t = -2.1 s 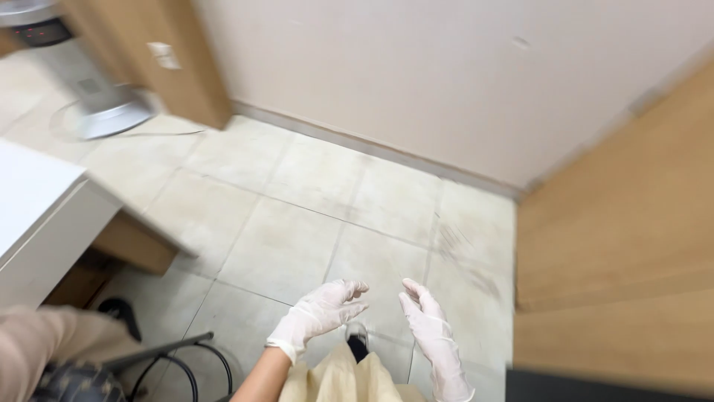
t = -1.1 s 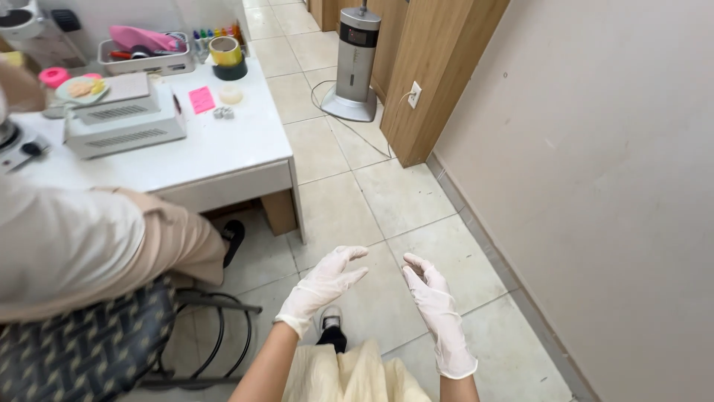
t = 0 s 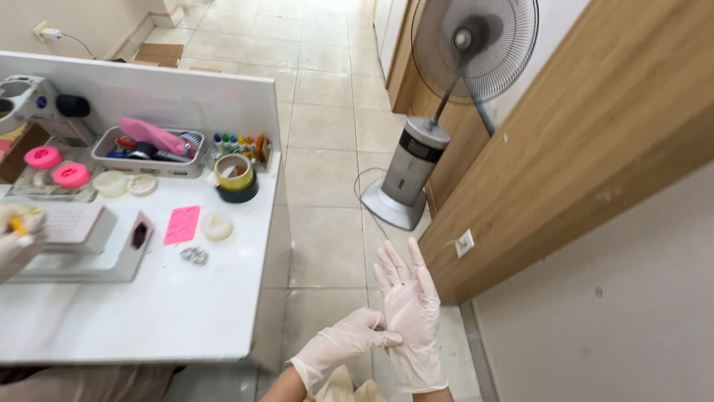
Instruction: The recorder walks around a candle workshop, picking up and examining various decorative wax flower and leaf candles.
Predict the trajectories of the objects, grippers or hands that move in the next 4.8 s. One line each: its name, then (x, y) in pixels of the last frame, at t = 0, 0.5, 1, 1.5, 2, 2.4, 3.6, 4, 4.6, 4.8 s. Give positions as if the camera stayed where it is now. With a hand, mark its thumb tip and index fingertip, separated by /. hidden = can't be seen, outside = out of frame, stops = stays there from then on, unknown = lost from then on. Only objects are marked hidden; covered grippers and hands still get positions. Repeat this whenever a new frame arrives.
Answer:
left hand: (399, 338)/(398, 338) (410, 237)/(405, 244) (341, 90)/(345, 93) (337, 30)/(336, 31) (324, 7)/(320, 7) outside outside outside outside outside
right hand: (423, 269)/(407, 240) (418, 171)/(395, 161) (362, 87)/(356, 91) (321, 51)/(320, 57) (319, 6)/(319, 10) outside outside outside outside outside

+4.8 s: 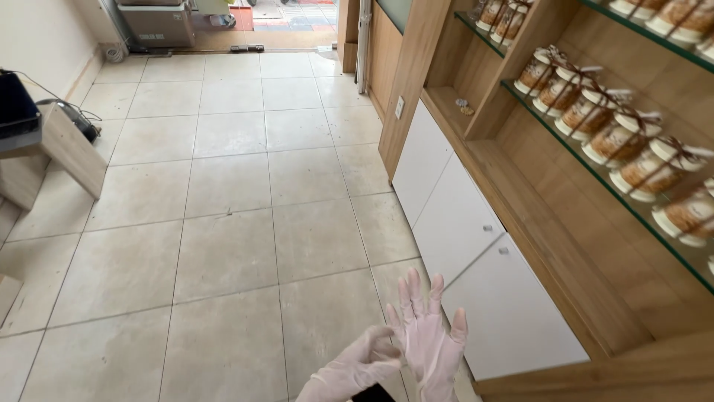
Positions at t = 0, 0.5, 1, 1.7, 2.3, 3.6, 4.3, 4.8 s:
pale orange wax daisy candle: (467, 111) (467, 111) (467, 111) (467, 111) (467, 111) (464, 103) (427, 75) (408, 98)
left hand: (397, 363)/(393, 332) (376, 154)/(361, 139) (394, 110)/(393, 107) (378, 76)/(381, 79) (401, 61)/(404, 63) (431, 55)/(435, 55) (415, 78)/(431, 79) (394, 103)/(416, 108)
right hand: (461, 308)/(440, 276) (360, 187)/(351, 187) (378, 146)/(384, 148) (437, 87)/(434, 86) (456, 90)/(461, 96) (461, 94)/(462, 101) (423, 50)/(439, 60) (403, 70)/(420, 82)

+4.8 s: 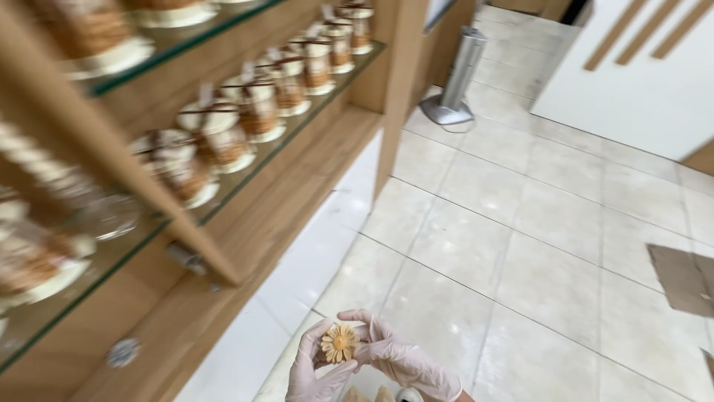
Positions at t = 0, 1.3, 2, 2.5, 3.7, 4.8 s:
pale orange wax daisy candle: (339, 343) (570, 158) (583, 101) (612, 69) (596, 4) outside
left hand: (353, 366)/(329, 325) (581, 166)/(568, 151) (596, 100)/(583, 93) (620, 67)/(611, 62) (595, 6)/(591, 1) outside
right hand: (357, 355)/(340, 316) (589, 159)/(581, 151) (601, 97)/(588, 100) (630, 62)/(618, 68) outside/(602, 2) outside

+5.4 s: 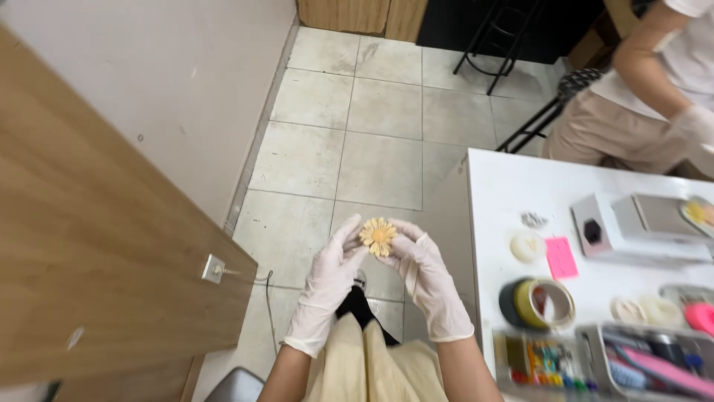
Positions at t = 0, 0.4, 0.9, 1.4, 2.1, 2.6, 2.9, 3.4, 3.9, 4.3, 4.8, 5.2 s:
pale orange wax daisy candle: (378, 236) (394, 116) (419, 55) outside outside outside outside outside outside outside outside outside
left hand: (366, 250)/(358, 218) (388, 135)/(374, 109) (415, 57)/(412, 39) outside outside outside outside outside outside outside outside outside
right hand: (396, 238)/(389, 223) (409, 110)/(407, 100) (432, 48)/(431, 49) outside outside outside outside outside outside outside outside outside

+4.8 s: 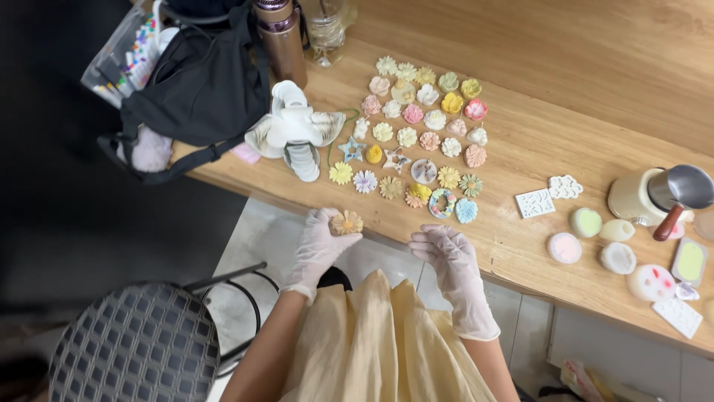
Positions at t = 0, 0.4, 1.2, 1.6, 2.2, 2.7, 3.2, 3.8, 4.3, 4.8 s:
pale orange wax daisy candle: (347, 223) (330, 197) (331, 194) (329, 196) (329, 196) (329, 196) hidden hidden hidden hidden
left hand: (358, 237)/(334, 212) (338, 209)/(319, 185) (331, 208)/(320, 173) (306, 200)/(298, 167) (300, 185)/(293, 169) (317, 216)/(311, 200) (258, 320)/(245, 315) outside outside outside
right hand: (437, 232)/(426, 230) (399, 209)/(391, 206) (389, 198)/(383, 195) (397, 198)/(390, 196) (392, 141)/(384, 141) (369, 175)/(359, 176) (294, 220)/(286, 226) outside outside outside

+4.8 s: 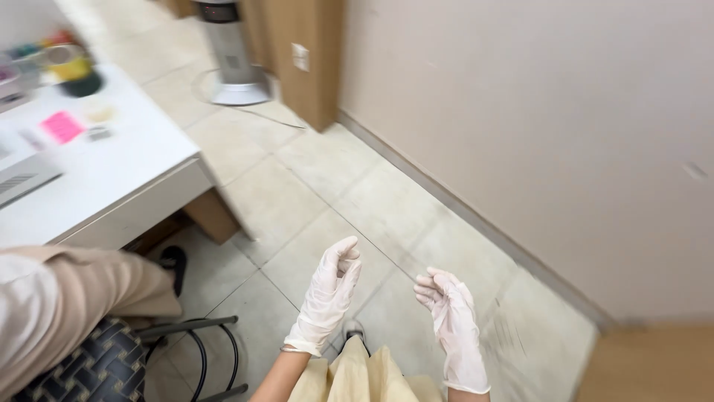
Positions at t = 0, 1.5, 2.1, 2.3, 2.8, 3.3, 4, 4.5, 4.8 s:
left hand: (357, 269)/(354, 243) (227, 30)/(227, 30) outside (222, 5)/(228, 4) outside outside outside outside outside
right hand: (442, 277)/(432, 270) outside outside outside outside outside outside outside outside

